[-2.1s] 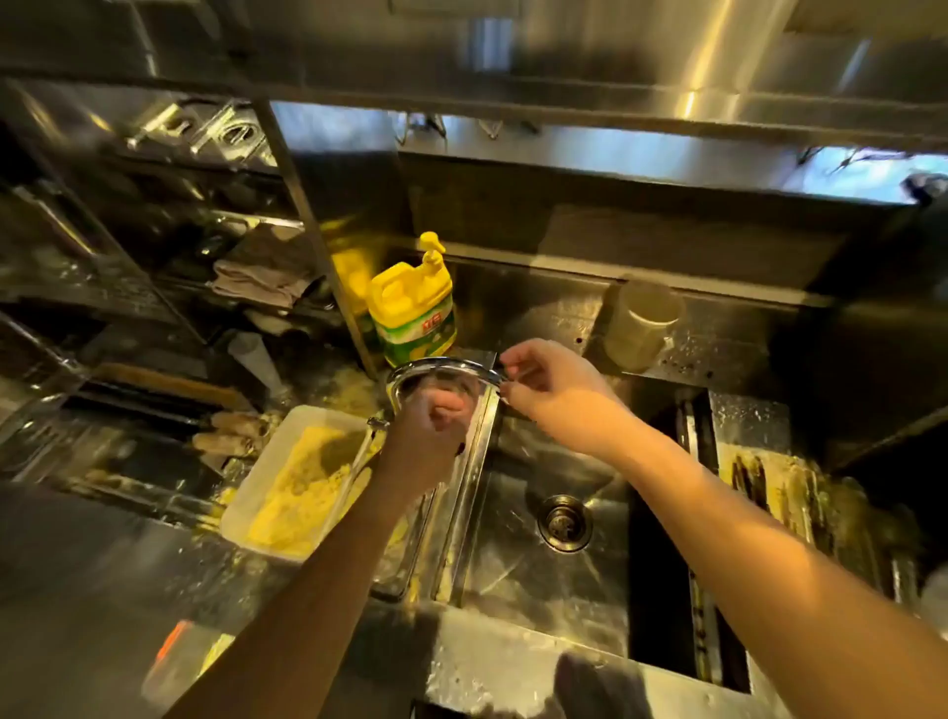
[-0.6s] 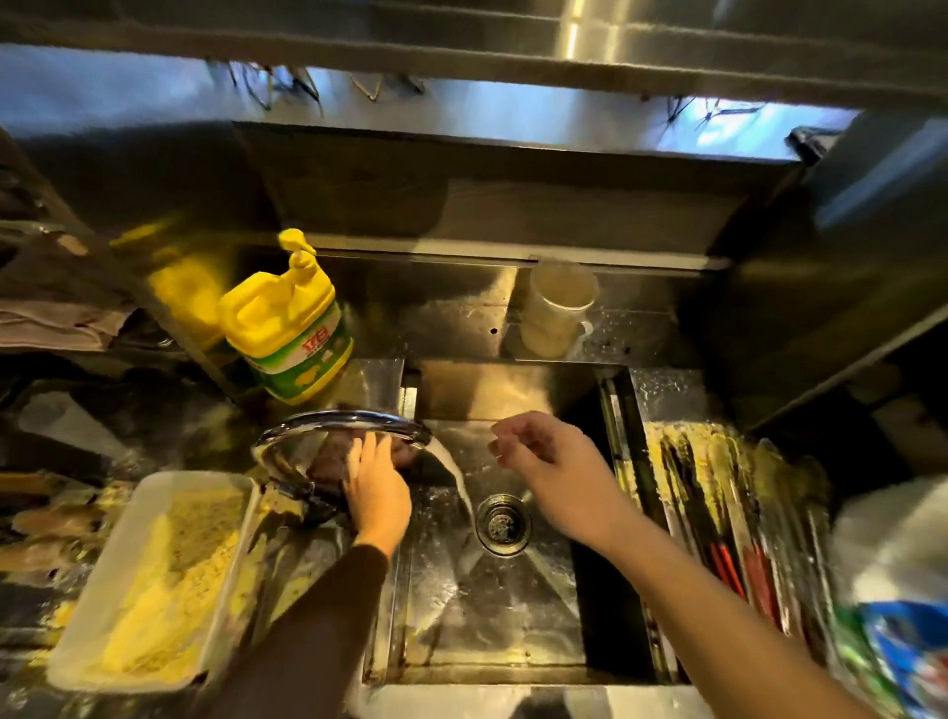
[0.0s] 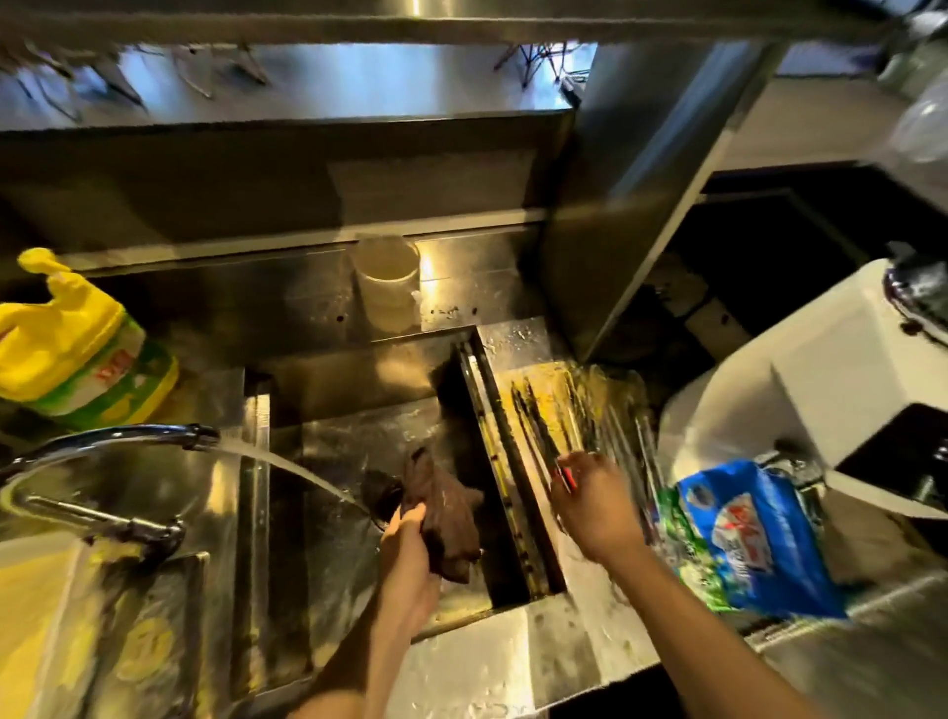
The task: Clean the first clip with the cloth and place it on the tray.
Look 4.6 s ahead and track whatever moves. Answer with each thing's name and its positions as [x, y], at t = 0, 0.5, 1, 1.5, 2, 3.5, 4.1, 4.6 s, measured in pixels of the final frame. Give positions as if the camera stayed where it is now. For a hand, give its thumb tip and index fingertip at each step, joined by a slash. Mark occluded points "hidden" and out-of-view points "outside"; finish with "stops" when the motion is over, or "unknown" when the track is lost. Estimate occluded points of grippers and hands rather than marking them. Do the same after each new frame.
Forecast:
dark brown cloth: [443, 511] [539, 491] [535, 489] [295, 526] [273, 546] [262, 483] [237, 519] [260, 506]
clear plastic tongs: [630, 445] [636, 442] [627, 401] [409, 492] [340, 536] [397, 534] [383, 484] [348, 474]
left hand: [420, 509]/[428, 500] [491, 481]/[506, 471] [504, 469]/[496, 461] [293, 500]/[308, 487] [292, 455]/[313, 458] [238, 459]/[276, 457] [231, 482]/[280, 464] [247, 462]/[292, 447]
right hand: [554, 485]/[560, 463] [642, 503]/[642, 476] [632, 452]/[644, 426] [394, 558]/[396, 482] [333, 608]/[325, 586] [399, 549]/[405, 577] [389, 554]/[371, 454] [390, 548]/[376, 527]

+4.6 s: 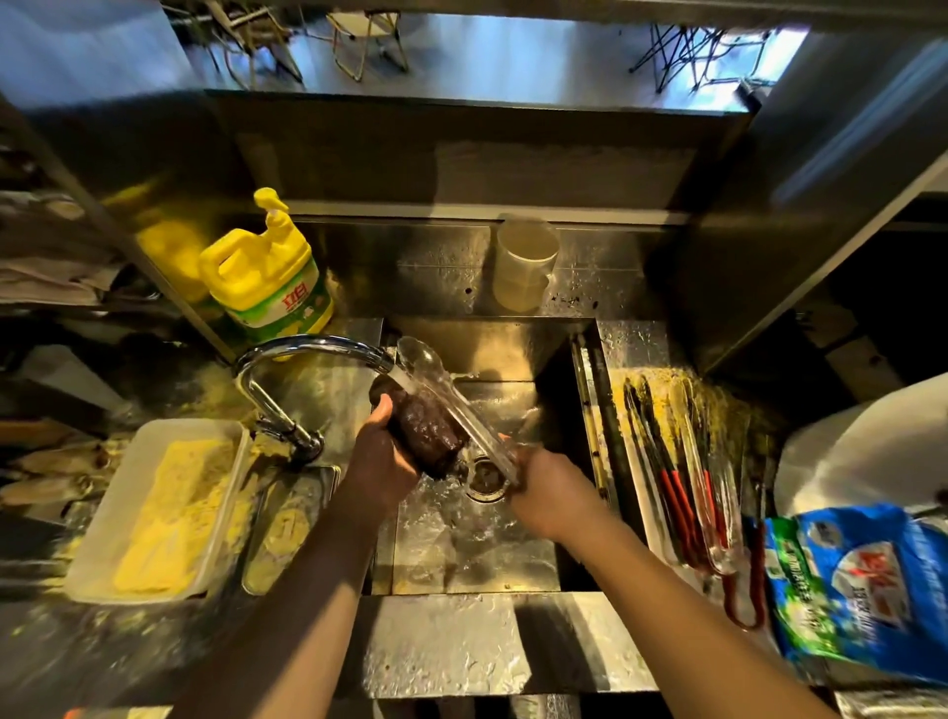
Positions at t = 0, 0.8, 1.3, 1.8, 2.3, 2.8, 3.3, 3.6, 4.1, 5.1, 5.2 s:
dark brown cloth: [424, 426] [427, 434] [438, 441] [435, 434] [428, 461] [663, 476] outside outside outside outside outside
clear plastic tongs: [471, 426] [455, 458] [467, 458] [460, 457] [496, 403] [795, 413] outside hidden hidden hidden hidden
left hand: [391, 395]/[425, 392] [429, 388]/[434, 408] [437, 392]/[455, 411] [433, 390]/[440, 403] [430, 436]/[430, 441] [674, 460]/[682, 452] outside outside outside outside outside
right hand: [508, 496]/[495, 475] [479, 519]/[472, 512] [489, 516]/[484, 506] [487, 507]/[482, 502] [523, 481]/[530, 399] [770, 529]/[768, 429] outside outside unknown

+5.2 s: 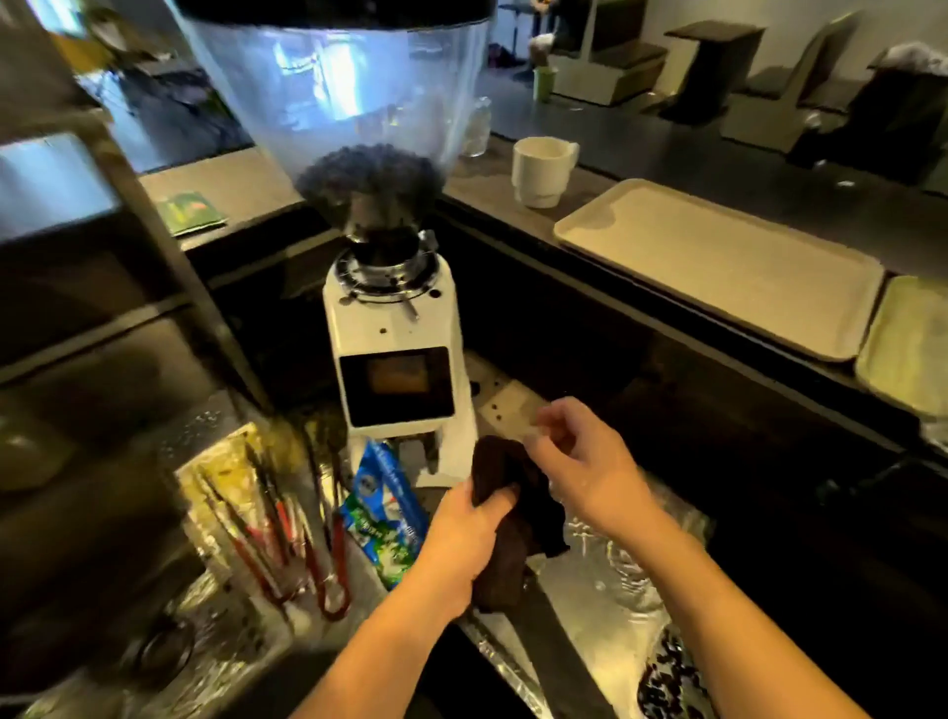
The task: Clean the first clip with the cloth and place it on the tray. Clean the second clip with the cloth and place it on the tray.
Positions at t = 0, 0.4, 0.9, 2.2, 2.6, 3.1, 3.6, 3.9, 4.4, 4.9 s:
dark brown cloth: [514, 519] [278, 629] [212, 624] outside outside outside outside outside outside outside
clear plastic tongs: [284, 526] [284, 526] [270, 493] outside outside outside outside outside outside outside
left hand: [511, 490]/[518, 481] [276, 605]/[284, 591] [198, 593]/[197, 590] outside outside outside outside outside outside outside
right hand: [524, 435]/[530, 426] [318, 547]/[323, 541] [245, 569]/[289, 497] outside outside outside outside outside outside outside

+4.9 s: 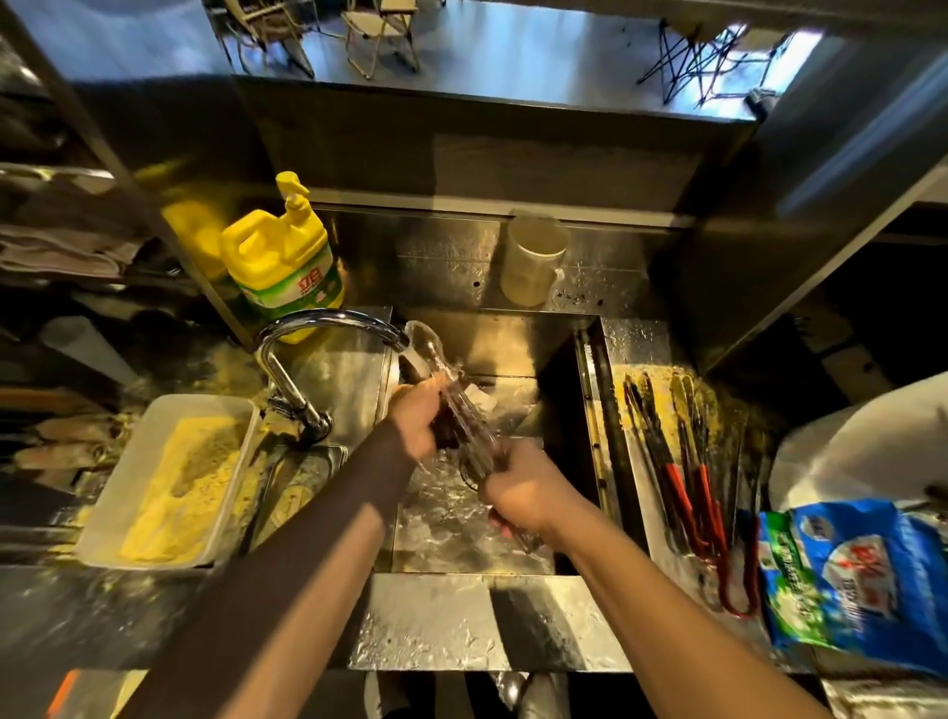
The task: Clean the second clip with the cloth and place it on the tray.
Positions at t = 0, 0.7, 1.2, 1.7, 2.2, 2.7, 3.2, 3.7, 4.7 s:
dark brown cloth: [444, 418] [456, 417] [434, 407] [452, 448] [535, 445] outside outside outside outside
clear plastic tongs: [470, 424] [480, 414] [491, 428] [534, 422] [669, 429] outside hidden hidden hidden
left hand: [444, 380]/[454, 391] [452, 370]/[465, 378] [424, 371]/[420, 381] [445, 416]/[458, 423] [539, 423]/[552, 429] outside outside outside outside
right hand: [489, 498]/[476, 468] [505, 492]/[497, 479] [541, 503]/[528, 488] [543, 499]/[541, 453] [672, 523]/[645, 448] outside unknown

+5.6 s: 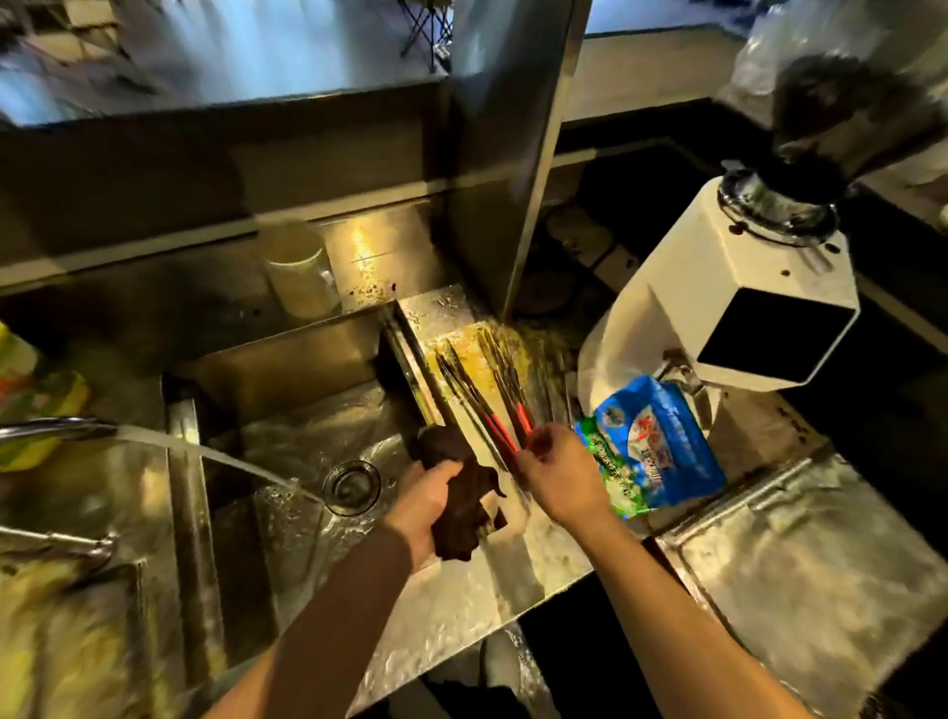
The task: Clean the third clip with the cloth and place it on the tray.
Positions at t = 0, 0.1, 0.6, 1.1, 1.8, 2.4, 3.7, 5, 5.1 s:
dark brown cloth: [459, 494] [463, 490] [457, 483] [367, 485] [163, 480] [242, 468] [214, 474] [245, 467] [251, 463]
metal tongs with red handles: [507, 422] [506, 419] [499, 420] [454, 387] [264, 499] [290, 477] [320, 467] [303, 473] [296, 471]
left hand: [460, 466]/[465, 465] [464, 464]/[466, 461] [454, 452]/[462, 462] [364, 446]/[376, 463] [155, 445]/[171, 449] [220, 451]/[231, 440] [163, 456]/[222, 440] [236, 436]/[248, 426] [223, 431]/[234, 422]
right hand: [518, 454]/[525, 448] [517, 446]/[528, 439] [505, 439]/[519, 428] [451, 410]/[475, 402] [250, 589]/[222, 542] [265, 554]/[253, 538] [287, 524]/[294, 487] [294, 523]/[284, 515] [291, 525]/[288, 514]

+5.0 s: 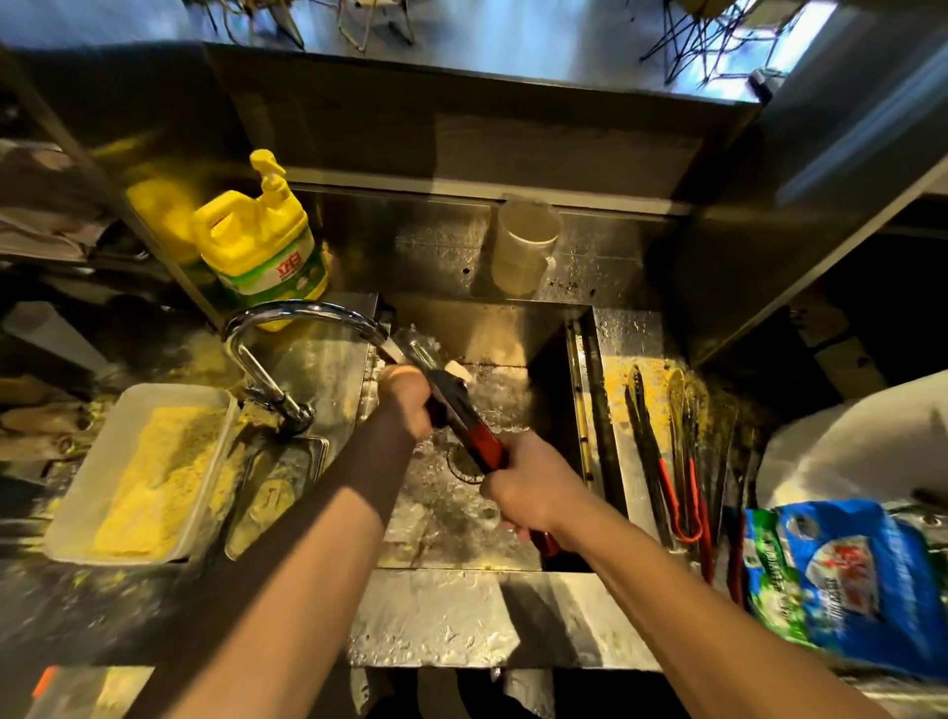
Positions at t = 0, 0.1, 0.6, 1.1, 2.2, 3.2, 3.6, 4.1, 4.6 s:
dark brown cloth: [436, 406] [439, 404] [382, 394] [434, 448] outside outside outside outside [770, 593]
metal tongs with red handles: [476, 433] [470, 428] [531, 428] [516, 433] outside outside outside outside outside
left hand: [439, 377]/[451, 372] [430, 368]/[437, 363] [379, 370]/[364, 377] [433, 412]/[449, 424] outside outside outside outside [802, 571]/[798, 589]
right hand: [485, 481]/[477, 469] [482, 481]/[477, 470] [531, 488]/[525, 464] [510, 477]/[504, 431] outside outside outside outside outside

